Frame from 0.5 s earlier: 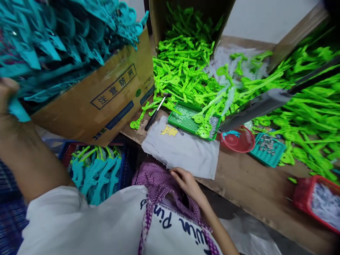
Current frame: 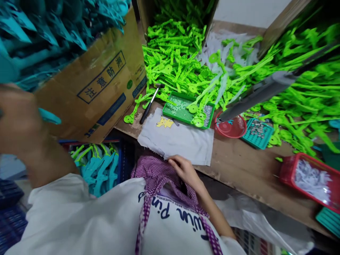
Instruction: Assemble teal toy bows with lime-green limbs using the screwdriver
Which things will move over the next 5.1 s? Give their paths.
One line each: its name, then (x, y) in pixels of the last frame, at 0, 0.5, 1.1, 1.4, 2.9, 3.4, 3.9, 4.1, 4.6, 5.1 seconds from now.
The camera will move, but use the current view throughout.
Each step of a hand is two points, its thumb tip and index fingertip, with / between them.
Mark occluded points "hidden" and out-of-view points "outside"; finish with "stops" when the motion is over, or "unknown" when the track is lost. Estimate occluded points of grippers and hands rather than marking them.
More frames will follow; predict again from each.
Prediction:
teal toy bow body: hidden (153, 84) (196, 111) (188, 120) (192, 108) (193, 106) (194, 108) (195, 108) (195, 107) (194, 110)
small metal fitting: hidden hidden hidden hidden hidden hidden hidden (199, 129) (207, 132) hidden
right hand: (168, 160)/(165, 161) (181, 145)/(176, 125) (208, 139)/(200, 142) (205, 146)/(194, 149) (251, 126)/(251, 123) (234, 141)/(230, 142) (226, 122)/(236, 111) (202, 127)/(204, 120) (204, 133)/(204, 132) (197, 148)/(200, 146)

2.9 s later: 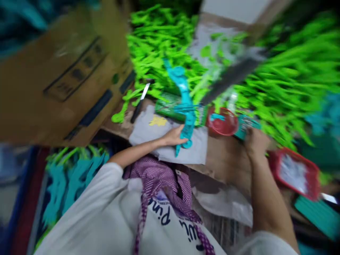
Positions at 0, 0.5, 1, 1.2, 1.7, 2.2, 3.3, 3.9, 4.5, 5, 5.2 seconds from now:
small metal fitting: hidden hidden hidden (194, 128) (202, 131) hidden (190, 127) (189, 126) (189, 127) hidden hidden
small metal fitting: hidden hidden hidden hidden hidden hidden hidden (247, 128) (232, 132) (191, 126) (190, 126)
right hand: (244, 124)/(243, 121) (229, 140)/(225, 141) (222, 121)/(232, 109) (197, 126)/(199, 119) (199, 132)/(199, 130) (191, 147)/(194, 145) (190, 130)/(186, 126) (247, 126)/(247, 129) (227, 129)/(226, 131) (192, 128)/(190, 127) (191, 130)/(187, 127)

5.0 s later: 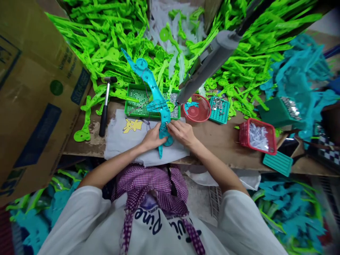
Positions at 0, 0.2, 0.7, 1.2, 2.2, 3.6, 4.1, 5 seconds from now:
teal toy bow body: (159, 102) (158, 102) (157, 98) (161, 127) (165, 140) (169, 138) stops
thin dark red string: hidden hidden hidden hidden (148, 160) (164, 154) (166, 171) (162, 150)
left hand: (167, 137)/(166, 127) (166, 137)/(165, 126) (169, 138)/(166, 126) (156, 155)/(158, 152) (140, 158)/(133, 160) (126, 146)/(126, 143) (169, 180)/(171, 177) (161, 139)/(158, 139)
right hand: (169, 126)/(167, 124) (169, 129)/(164, 125) (164, 109)/(166, 102) (174, 136)/(171, 127) (177, 149)/(172, 139) (268, 172)/(266, 173) (167, 177)/(156, 151) (181, 147)/(178, 148)

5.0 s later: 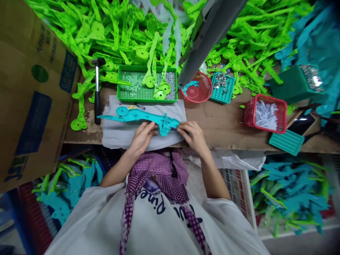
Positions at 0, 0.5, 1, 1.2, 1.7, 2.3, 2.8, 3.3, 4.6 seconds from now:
teal toy bow body: (163, 123) (162, 125) (160, 124) (160, 125) (158, 128) (160, 128) (159, 127) (158, 125) (156, 126)
thin dark red string: (158, 135) (160, 134) (160, 131) (160, 132) (156, 130) (162, 124) (158, 126) (158, 128) (159, 121)
left hand: (155, 122)/(153, 124) (156, 124)/(158, 118) (159, 129)/(154, 115) (159, 129)/(155, 116) (152, 133)/(151, 133) (156, 129)/(157, 130) (151, 124)/(151, 125) (141, 124)/(143, 125) (155, 112)/(156, 112)
right hand: (177, 130)/(175, 131) (171, 132)/(171, 136) (167, 128)/(167, 132) (169, 130)/(168, 134) (163, 126)/(162, 129) (163, 127)/(162, 131) (163, 127)/(163, 127) (170, 133)/(169, 132) (170, 134)/(167, 129)

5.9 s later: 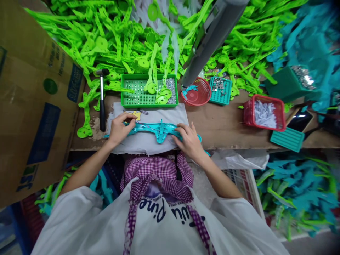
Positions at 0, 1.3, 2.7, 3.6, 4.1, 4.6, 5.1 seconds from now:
teal toy bow body: (160, 130) (162, 126) (167, 129) (168, 126) (169, 124) (164, 118) (169, 118)
thin dark red string: (151, 127) (139, 119) (151, 126) (156, 125) (188, 125) (198, 115) (224, 118)
left hand: (133, 120)/(136, 119) (109, 111)/(107, 110) (109, 119)/(111, 122) (120, 127)/(121, 129) (122, 126)/(124, 127) (120, 121)/(122, 122) (121, 124)/(124, 122)
right hand: (171, 138)/(171, 132) (175, 137)/(177, 132) (187, 128)/(188, 131) (194, 124)/(194, 128) (222, 125)/(224, 123) (199, 112)/(200, 103) (153, 126)/(151, 118)

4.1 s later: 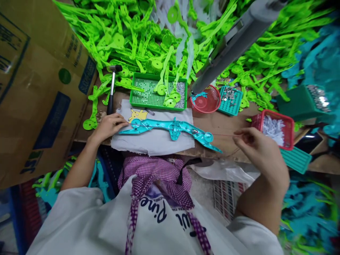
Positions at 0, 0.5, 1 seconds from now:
teal toy bow body: (174, 127) (171, 120) (176, 121)
thin dark red string: (194, 130) (205, 122) (232, 129)
right hand: (229, 135)/(231, 133) (207, 119)/(209, 110) (159, 128)/(158, 119)

